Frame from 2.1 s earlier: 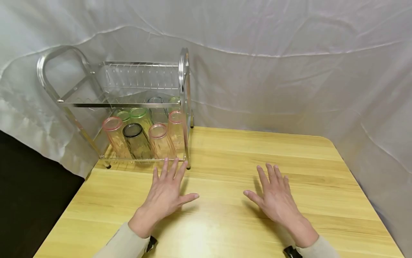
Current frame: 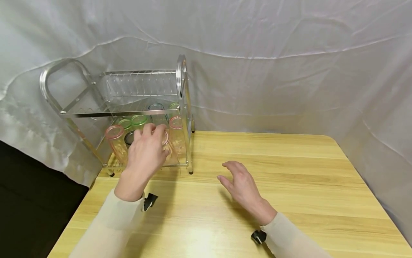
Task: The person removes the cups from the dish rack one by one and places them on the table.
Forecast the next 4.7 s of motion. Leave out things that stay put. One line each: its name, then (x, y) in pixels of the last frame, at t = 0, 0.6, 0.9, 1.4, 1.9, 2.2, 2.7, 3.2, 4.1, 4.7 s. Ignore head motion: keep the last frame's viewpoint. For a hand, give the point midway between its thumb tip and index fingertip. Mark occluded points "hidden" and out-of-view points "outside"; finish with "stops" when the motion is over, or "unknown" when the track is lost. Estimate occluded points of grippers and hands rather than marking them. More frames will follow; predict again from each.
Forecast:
pink translucent cup: (167, 148) (179, 164) (191, 165) (206, 162) (216, 163) (220, 162) (223, 159) (227, 157) (235, 142) (230, 141)
left hand: (168, 139) (178, 155) (184, 158) (194, 159) (204, 160) (208, 160) (212, 158) (203, 163) (188, 168) (188, 169)
right hand: (222, 171) (218, 164) (221, 161) (231, 153) (233, 154) (236, 156) (239, 154) (243, 150) (236, 133) (226, 129)

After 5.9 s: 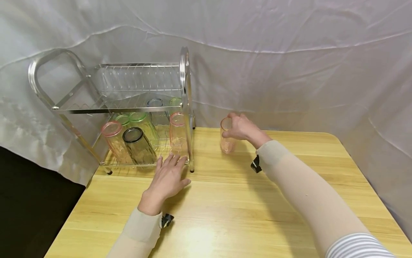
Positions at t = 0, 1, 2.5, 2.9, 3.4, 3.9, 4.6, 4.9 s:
pink translucent cup: (178, 133) (178, 133) (178, 139) (176, 139) (172, 144) (167, 148) (180, 165) (192, 166)
left hand: (190, 168) (190, 165) (183, 122) (178, 122) (172, 133) (166, 140) (178, 157) (188, 161)
right hand: (227, 125) (225, 126) (225, 126) (225, 126) (225, 126) (224, 125) (229, 120) (237, 122)

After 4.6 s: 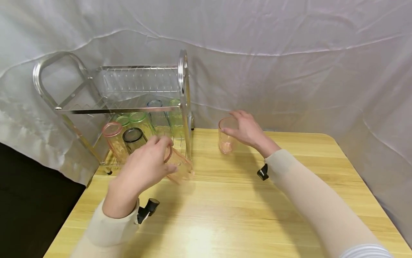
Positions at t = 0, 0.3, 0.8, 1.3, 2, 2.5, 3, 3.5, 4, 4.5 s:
pink translucent cup: (178, 164) (190, 165) (205, 162) (217, 164) (222, 165) (224, 165) (233, 163) (253, 151) (258, 142) (255, 138)
left hand: (176, 156) (186, 160) (200, 158) (208, 160) (212, 162) (214, 162) (199, 167) (180, 160) (187, 168) (187, 168)
right hand: (227, 120) (234, 122) (243, 135) (240, 152) (238, 160) (238, 161) (248, 156) (263, 142) (259, 132) (253, 128)

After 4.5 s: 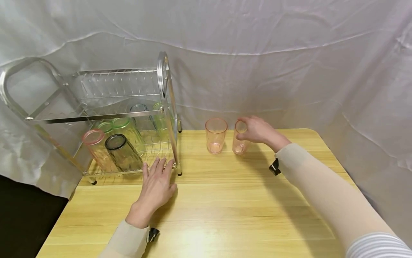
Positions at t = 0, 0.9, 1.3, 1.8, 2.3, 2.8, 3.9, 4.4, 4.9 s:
green translucent cup: (161, 122) (161, 122) (161, 122) (161, 122) (161, 122) hidden hidden (161, 135) (159, 139)
left hand: (176, 172) (176, 173) (176, 172) (168, 162) (163, 132) (164, 109) (163, 109) (163, 124) (158, 128)

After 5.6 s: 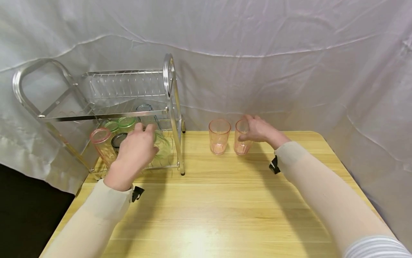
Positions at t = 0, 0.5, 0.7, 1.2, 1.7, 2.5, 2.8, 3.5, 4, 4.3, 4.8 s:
green translucent cup: (160, 145) (162, 156) (168, 162) (191, 171) (210, 170) (217, 170) (218, 170) (244, 163) (268, 150) (270, 142) (265, 139)
left hand: (157, 138) (157, 149) (162, 156) (184, 165) (199, 167) (206, 170) (207, 170) (183, 171) (173, 166) (176, 171) (177, 172)
right hand: (242, 127) (245, 123) (245, 127) (243, 146) (234, 156) (231, 166) (232, 166) (255, 153) (274, 139) (273, 132) (266, 129)

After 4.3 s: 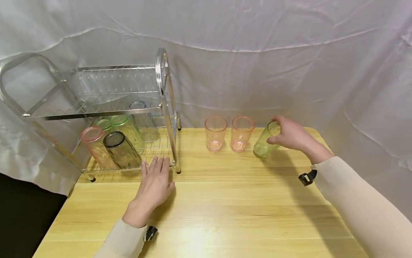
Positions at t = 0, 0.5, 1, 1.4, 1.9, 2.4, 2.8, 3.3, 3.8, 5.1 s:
right hand: (270, 129) (263, 126) stops

